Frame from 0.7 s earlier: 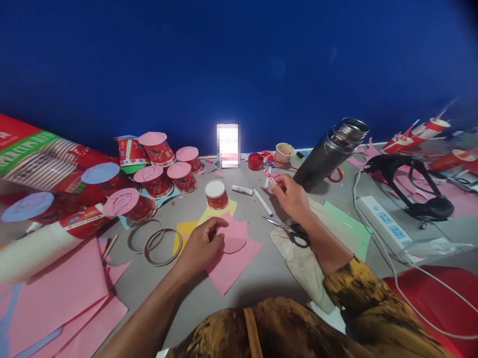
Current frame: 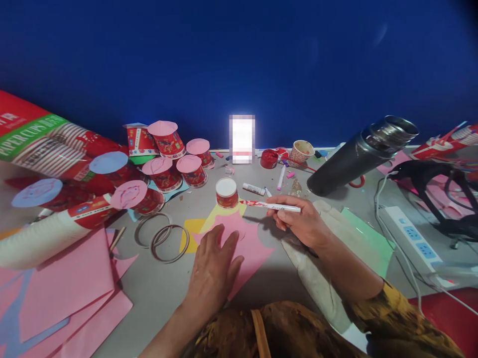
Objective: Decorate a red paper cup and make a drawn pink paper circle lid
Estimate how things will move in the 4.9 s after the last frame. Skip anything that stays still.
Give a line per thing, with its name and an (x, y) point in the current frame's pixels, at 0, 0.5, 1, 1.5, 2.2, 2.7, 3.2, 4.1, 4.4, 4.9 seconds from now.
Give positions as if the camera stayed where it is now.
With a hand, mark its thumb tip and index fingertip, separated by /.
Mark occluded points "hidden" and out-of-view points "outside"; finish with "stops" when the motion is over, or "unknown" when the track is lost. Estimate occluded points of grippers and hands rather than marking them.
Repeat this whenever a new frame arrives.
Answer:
pink paper circle: (232, 231) (233, 231) (234, 233) (234, 233) (234, 233) (244, 245) (239, 241) (238, 237) (241, 235) (251, 225)
white marker with red tip: (272, 206) (262, 222) (267, 216) (263, 216) (260, 216) (261, 221) (255, 225) (254, 222) (255, 221) (271, 213)
red paper cup with white base: (227, 193) (227, 193) (227, 193) (226, 194) (175, 202) stops
pale yellow paper sheet: (222, 214) (222, 214) (222, 214) (222, 214) (222, 214) (222, 214) (229, 211) (213, 233) (222, 286) (252, 266)
left hand: (236, 253)/(239, 236) (227, 246)/(228, 234) (229, 239)/(223, 214) (228, 199)/(220, 179) (220, 247)/(215, 224) (240, 257)/(234, 246) (227, 218)/(220, 211) (198, 218)/(184, 209) (220, 258)/(212, 256) (238, 252)/(233, 254)
right hand: (275, 212)/(266, 203) (259, 225)/(254, 225) (260, 223)/(252, 217) (257, 227)/(253, 220) (253, 236)/(251, 223) (252, 244)/(249, 229) (251, 246)/(247, 234) (254, 244)/(246, 234) (253, 244)/(245, 233) (253, 231)/(252, 221)

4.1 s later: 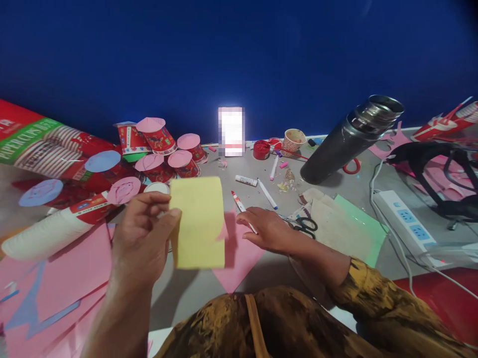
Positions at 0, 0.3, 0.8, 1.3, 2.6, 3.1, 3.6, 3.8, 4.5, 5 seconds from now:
pink paper circle: (231, 228) (234, 226) (241, 215) (250, 202) (229, 236) (227, 237) (233, 233) (234, 233) (230, 228) (231, 230)
white marker with red tip: (243, 212) (244, 211) (255, 202) (275, 187) (254, 213) (249, 217) (250, 214) (253, 213) (250, 214) (255, 216)
pale yellow paper sheet: (197, 223) (211, 271) (237, 253) (232, 241) (233, 240) (230, 247) (227, 232) (229, 237) stops
left hand: (184, 210)/(172, 202) (210, 247)/(205, 246) (227, 240)/(223, 243) (224, 222)/(225, 222) (228, 262)/(232, 247) (217, 260)/(222, 250) (233, 256)/(240, 244) (234, 252)/(239, 239) (231, 246)/(236, 241) (231, 248)/(235, 240)
right hand: (247, 234)/(239, 224) (246, 234)/(237, 224) (244, 221)/(243, 212) (262, 199)/(265, 195) (248, 216)/(242, 214) (243, 224)/(235, 217) (244, 222)/(235, 215) stops

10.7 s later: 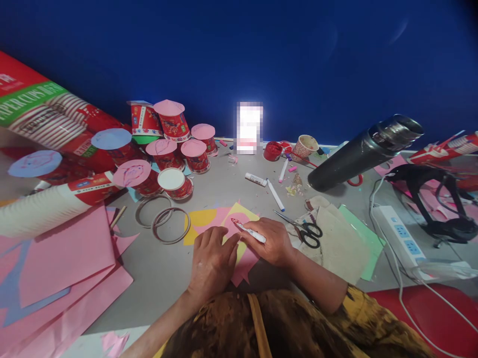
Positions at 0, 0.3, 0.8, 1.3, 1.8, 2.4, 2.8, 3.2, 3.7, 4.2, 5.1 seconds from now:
white marker with red tip: (250, 232) (248, 235) (252, 232) (253, 230) (251, 232) (257, 230) (256, 228) (259, 227) stops
right hand: (241, 234)/(241, 229) (239, 236)/(239, 231) (242, 233)/(244, 229) (243, 230)/(246, 226) (241, 231)/(243, 229) (247, 227)/(249, 227) (246, 226)/(248, 226) (250, 224)/(251, 226) (254, 221)/(254, 225) (255, 220)/(256, 224) (252, 223)/(251, 226)

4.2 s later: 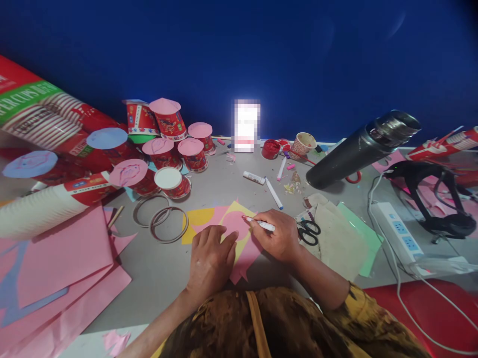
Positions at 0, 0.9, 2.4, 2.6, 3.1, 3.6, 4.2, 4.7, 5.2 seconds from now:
white marker with red tip: (259, 223) (258, 224) (247, 231) stops
right hand: (253, 218)/(254, 222) (250, 221)/(249, 224) (238, 232)/(238, 230) stops

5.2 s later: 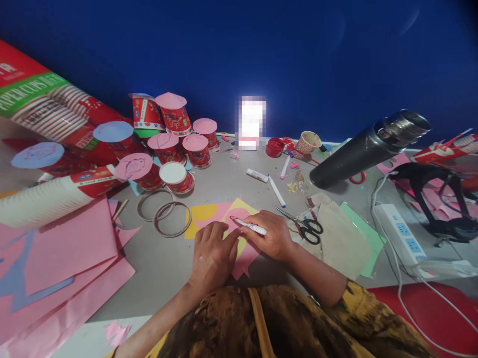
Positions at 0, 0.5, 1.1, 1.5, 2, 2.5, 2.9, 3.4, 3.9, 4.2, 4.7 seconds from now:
white marker with red tip: (249, 226) (249, 225) (252, 228) (253, 228) (251, 228) (250, 228) (254, 229) (254, 228) (253, 227) (258, 227) (260, 224)
right hand: (241, 228)/(240, 223) (240, 228)/(240, 225) (242, 230)/(243, 227) (243, 230)/(243, 227) (242, 229)/(242, 228) (240, 231)/(240, 228) (245, 230)/(245, 228) (246, 228)/(246, 228) (245, 228)/(245, 227) (249, 226)/(248, 227) (251, 223)/(251, 226)

